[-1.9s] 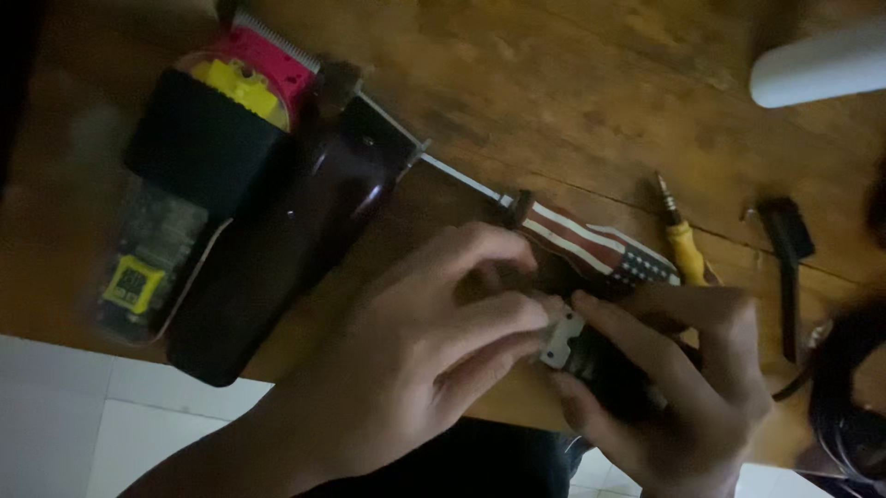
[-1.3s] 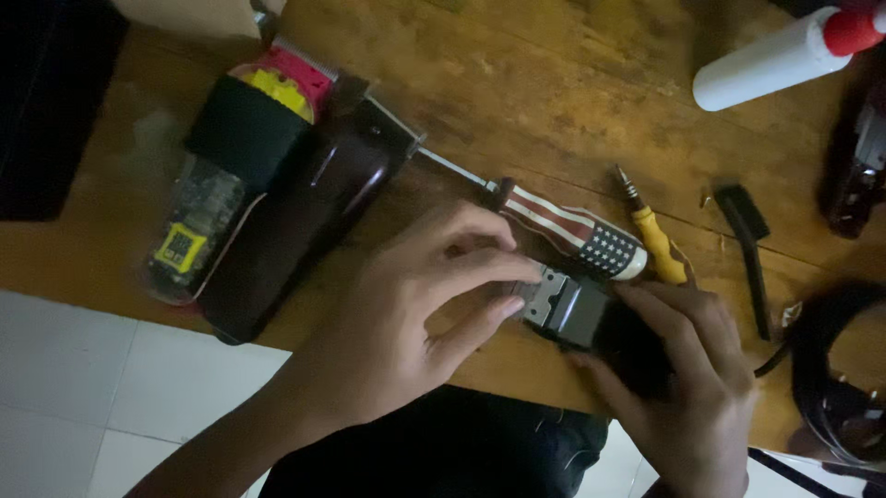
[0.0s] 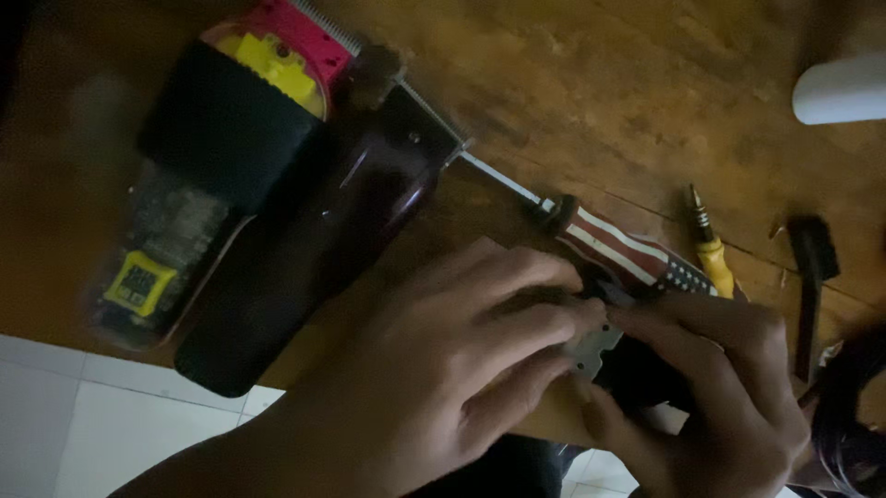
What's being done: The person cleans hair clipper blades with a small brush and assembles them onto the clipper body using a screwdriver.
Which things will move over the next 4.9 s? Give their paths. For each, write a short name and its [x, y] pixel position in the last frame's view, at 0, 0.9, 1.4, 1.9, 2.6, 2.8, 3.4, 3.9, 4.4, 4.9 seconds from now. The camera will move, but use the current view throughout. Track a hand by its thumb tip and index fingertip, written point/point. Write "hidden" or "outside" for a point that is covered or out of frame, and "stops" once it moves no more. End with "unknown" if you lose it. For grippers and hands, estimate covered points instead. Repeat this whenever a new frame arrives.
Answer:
left hand: [570, 382]/[592, 327] [568, 380]/[598, 323] [550, 377]/[598, 324] [564, 389]/[604, 335] [572, 380]/[614, 320] [569, 382]/[611, 328] [561, 399]/[609, 333] [556, 388]/[601, 330] [565, 393]/[607, 331] [570, 414]/[610, 327]
right hand: [572, 368]/[625, 313] [562, 376]/[623, 314] [564, 371]/[623, 311] [571, 365]/[641, 309] [577, 377]/[637, 331] [581, 381]/[642, 330] [577, 377]/[650, 316] [582, 370]/[655, 325] [579, 367]/[652, 321] [599, 382]/[686, 330]

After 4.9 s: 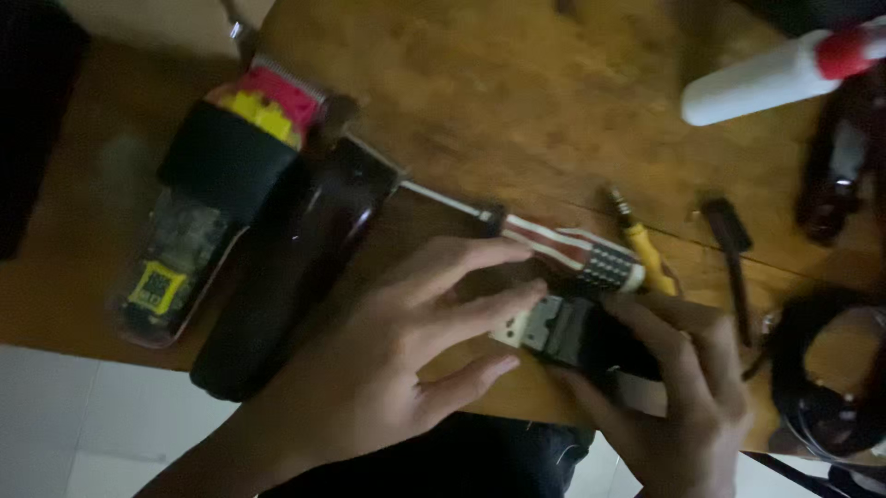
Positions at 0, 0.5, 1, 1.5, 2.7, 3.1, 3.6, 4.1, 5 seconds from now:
black hair clipper body: [604, 346] [599, 350] [602, 358] [624, 375] [844, 414] [862, 356] [880, 384] [868, 372] [808, 360]
silver slotted clipper blade: [509, 328] [494, 296] [480, 265] [480, 265] outside outside outside outside outside
left hand: [517, 372]/[542, 296] [505, 355]/[542, 285] [499, 344]/[488, 260] [657, 414]/[638, 326] outside outside/[872, 328] outside outside/[875, 361] outside/[838, 341]
right hand: [560, 359]/[620, 299] [570, 371]/[629, 313] [594, 383]/[647, 338] [683, 425]/[721, 386] outside outside outside outside [885, 377]/outside

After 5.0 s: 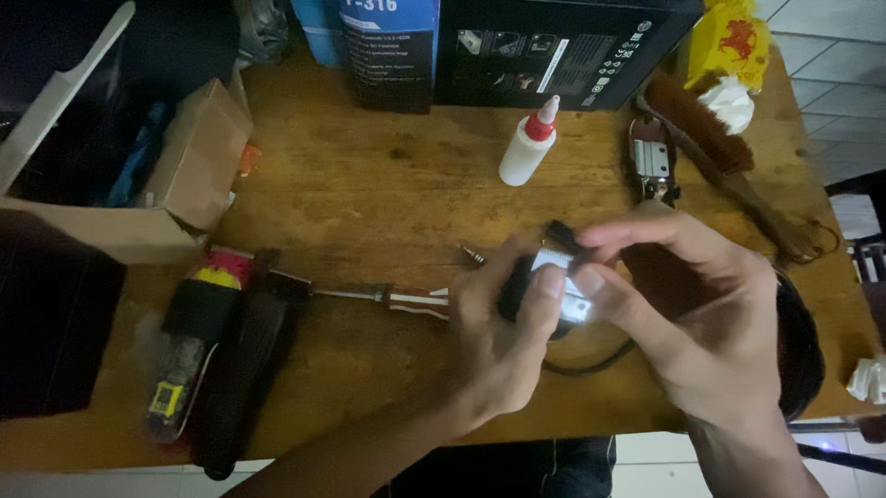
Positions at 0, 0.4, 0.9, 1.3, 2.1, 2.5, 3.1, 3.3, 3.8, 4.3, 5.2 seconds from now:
black hair clipper body: [529, 293] [531, 291] [536, 292] [536, 299] [526, 296] [515, 276] [472, 302] [512, 306] [534, 314] [535, 305] [519, 305]
silver slotted clipper blade: [561, 284] [562, 275] [552, 266] [542, 268] [520, 261] [498, 229] [455, 291] [501, 281] [536, 266] [543, 261] [524, 247]
small blade screw: hidden hidden hidden [559, 226] [559, 226] [559, 226] [559, 226] [559, 226] [588, 224] [620, 222] hidden
left hand: [555, 275]/[567, 273] [554, 263]/[568, 265] [537, 255]/[552, 272] [528, 258]/[543, 280] [511, 239]/[527, 274] [475, 217]/[528, 271] [417, 269]/[488, 287] [486, 270]/[520, 286] [517, 257]/[544, 272] [525, 258]/[551, 275] [506, 250]/[540, 271]
right hand: [589, 282]/[590, 238] [586, 274]/[591, 232] [756, 232]/[735, 222] [800, 151]/[792, 145] [675, 154]/[680, 141] [675, 175]/[678, 161] [633, 230]/[640, 200] [583, 257]/[585, 220] [564, 283]/[553, 255] [599, 277]/[603, 258] [536, 283]/[541, 257]

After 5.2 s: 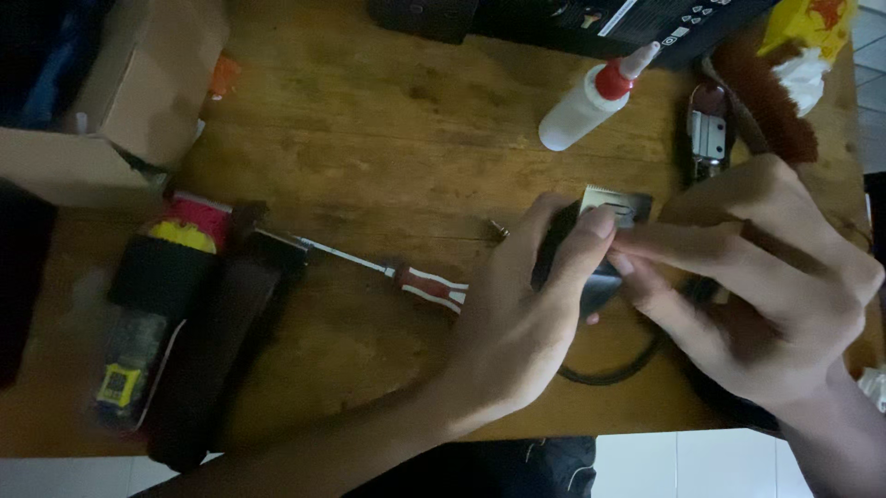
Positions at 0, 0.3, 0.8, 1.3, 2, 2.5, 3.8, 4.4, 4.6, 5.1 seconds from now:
black hair clipper body: [588, 284] [580, 284] [579, 285] [576, 284] [578, 286] [586, 292] [586, 291] [578, 291] [581, 287] [573, 294]
silver slotted clipper blade: [616, 214] [609, 211] [603, 208] [593, 207] [597, 201] [613, 214] [613, 215] [605, 211] [610, 210] [601, 208]
yellow-handled screwdriver: [498, 228] [498, 228] [498, 228] [604, 241] [862, 271] [843, 311] [803, 261] [762, 254] [801, 263] [743, 230]
left hand: [596, 216]/[613, 244] [590, 214]/[602, 244] [586, 212]/[600, 242] [578, 207]/[589, 241] [586, 206]/[596, 228] [612, 216]/[608, 245] [609, 223]/[601, 252] [605, 212]/[599, 245] stops
right hand: [614, 261]/[634, 230] [602, 257]/[630, 230] [610, 264]/[625, 233] [655, 268]/[660, 248] [805, 315]/[862, 268] [882, 347]/outside [821, 287]/outside outside/[862, 190] outside/[882, 219] [853, 210]/[837, 225]

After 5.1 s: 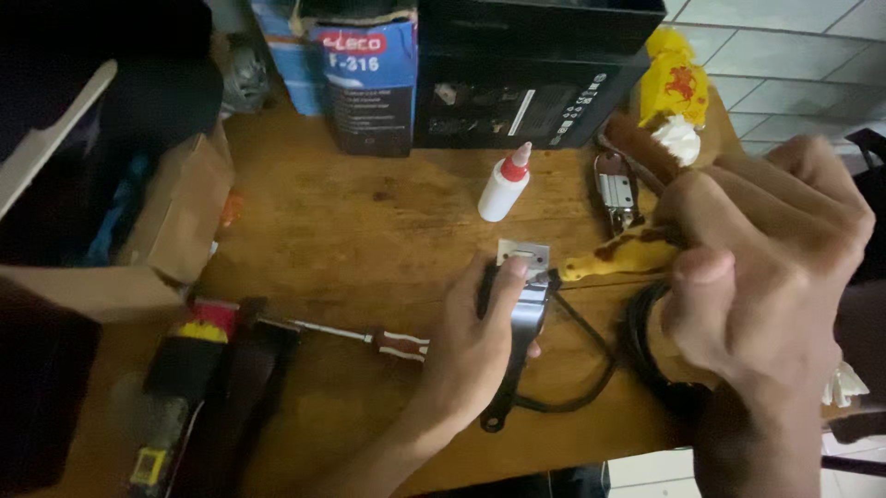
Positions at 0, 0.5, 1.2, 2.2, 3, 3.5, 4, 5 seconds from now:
silver slotted clipper blade: [525, 260] [533, 265] [525, 257] [522, 258] [537, 257] [533, 264] [539, 266] [552, 279]
yellow-handled screwdriver: [623, 256] [610, 247] [596, 244] [577, 248] [607, 260] [601, 243] [614, 267] [651, 336]
left hand: [520, 263]/[536, 285] [523, 266]/[537, 278] [519, 259]/[535, 273] [511, 258]/[534, 275] [523, 262]/[547, 277] [521, 265]/[541, 289] [530, 268]/[543, 292] [541, 306]/[552, 296]
right hand: [656, 228]/[678, 240] [629, 243]/[635, 235] [609, 234]/[617, 217] [609, 233]/[582, 208] [589, 259]/[617, 207] [593, 264]/[620, 222] [587, 262]/[611, 225] [658, 379]/[657, 310]

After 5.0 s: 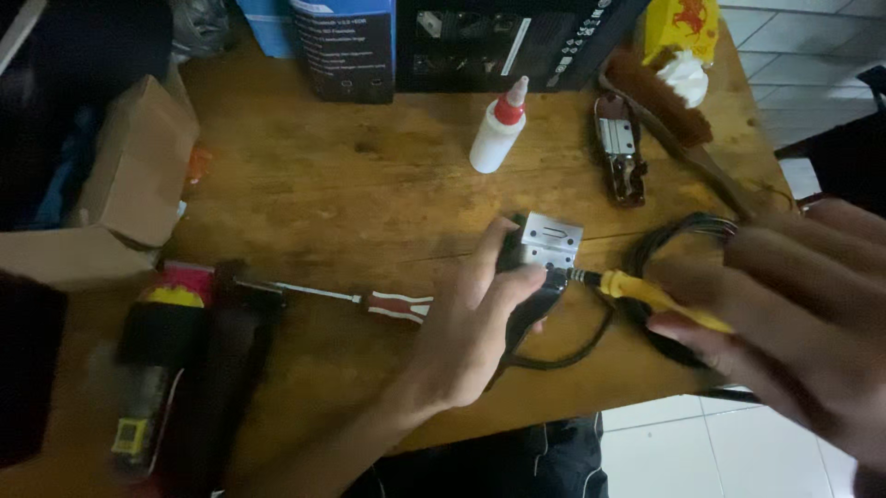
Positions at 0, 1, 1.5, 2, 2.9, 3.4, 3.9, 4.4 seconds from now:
black hair clipper body: [534, 297] [533, 320] [539, 325] [545, 326] [516, 339] [514, 327] [507, 302] [521, 309]
silver slotted clipper blade: [551, 241] [578, 301] [583, 311] [591, 311] [524, 286] [523, 280] [521, 248] [531, 224]
yellow-handled screwdriver: [658, 300] [672, 376] [693, 392] [701, 399] [715, 84] [619, 81] [604, 77] hidden
small blade screw: [550, 266] [569, 324] hidden hidden hidden hidden [522, 271] [534, 246]
silver toothed clipper blade: [616, 136] [616, 136] [616, 136] [616, 136] [616, 136] [604, 111] [610, 113] hidden
left hand: [539, 271]/[550, 259] [597, 357]/[563, 297] [592, 351]/[561, 301] [596, 349]/[565, 302] [524, 278]/[532, 302] [522, 274]/[533, 300] [553, 312]/[536, 273] [544, 271]/[535, 255]
right hand: [664, 345]/[665, 272] [697, 444]/[685, 365] [691, 418]/[709, 359] [684, 390]/[694, 338] [712, 105]/[702, 93] [614, 127]/[614, 83] [608, 152]/[616, 104] [640, 135]/[657, 49]

